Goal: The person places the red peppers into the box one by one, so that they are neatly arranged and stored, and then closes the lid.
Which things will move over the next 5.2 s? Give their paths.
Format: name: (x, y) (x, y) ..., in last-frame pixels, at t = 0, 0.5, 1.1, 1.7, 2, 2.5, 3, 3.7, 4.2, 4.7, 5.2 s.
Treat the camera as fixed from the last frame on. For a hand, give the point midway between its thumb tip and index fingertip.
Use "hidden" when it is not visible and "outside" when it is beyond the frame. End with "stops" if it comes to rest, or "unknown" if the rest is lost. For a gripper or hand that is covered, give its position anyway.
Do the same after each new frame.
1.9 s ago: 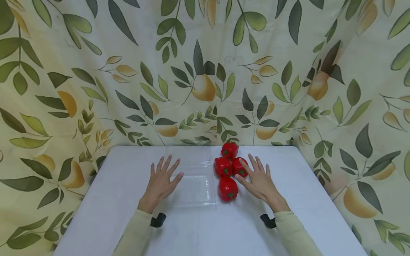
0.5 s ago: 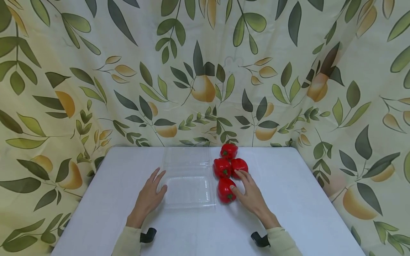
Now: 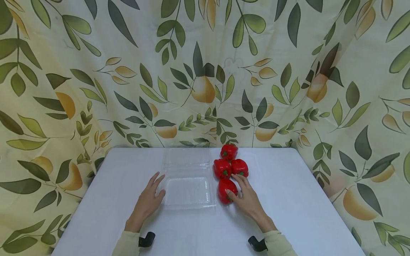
red bell pepper: (227, 191) (227, 191) (227, 190) (229, 189) (230, 186) (225, 183) (218, 180) (205, 182) (197, 181) (189, 180) (181, 181)
right hand: (236, 184) (234, 187) (232, 188) (234, 187) (234, 185) (229, 182) (223, 180) (212, 181) (206, 180) (200, 179) (190, 180)

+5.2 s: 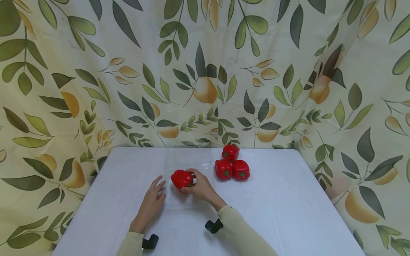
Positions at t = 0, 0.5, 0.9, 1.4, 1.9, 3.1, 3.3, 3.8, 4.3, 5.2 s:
right hand: (192, 179) (188, 179) (188, 177) (189, 177) (191, 175) (201, 165) (203, 165) (213, 163) (226, 166) (246, 166)

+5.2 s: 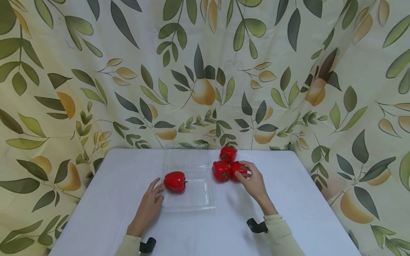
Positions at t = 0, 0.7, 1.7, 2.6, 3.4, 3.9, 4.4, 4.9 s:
red bell pepper: (238, 171) (238, 171) (238, 171) (239, 171) (239, 172) (242, 168) (243, 163) (244, 161)
right hand: (244, 167) (251, 168) (251, 169) (249, 167) (248, 168) (252, 166) (254, 162) (255, 161)

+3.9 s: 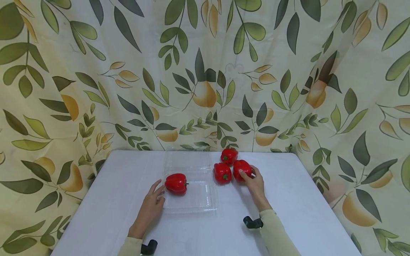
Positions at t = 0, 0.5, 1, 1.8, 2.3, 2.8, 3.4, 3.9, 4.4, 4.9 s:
red bell pepper: (242, 170) (244, 164) (245, 163) (238, 167) (232, 172) (225, 176) (216, 179) (210, 182) (206, 184) (202, 186)
right hand: (253, 168) (255, 163) (255, 162) (248, 166) (241, 172) (234, 176) (225, 181) (219, 182) (216, 185) (211, 186)

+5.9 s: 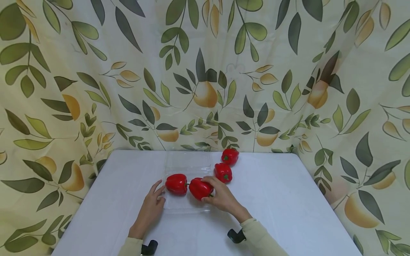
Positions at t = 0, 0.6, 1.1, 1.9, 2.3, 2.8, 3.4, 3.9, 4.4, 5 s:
right hand: (209, 190) (208, 188) (209, 186) (210, 185) (210, 183) (211, 182) (211, 181) (214, 177) (219, 174) (227, 171)

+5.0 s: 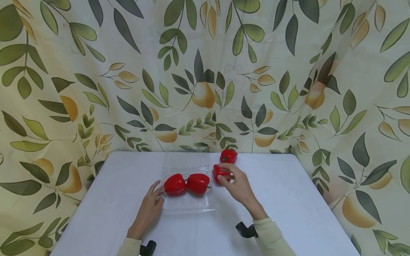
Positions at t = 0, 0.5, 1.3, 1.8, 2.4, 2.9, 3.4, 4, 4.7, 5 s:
right hand: (225, 172) (236, 168) (244, 170) (241, 172) (238, 173) (234, 171) (232, 172) stops

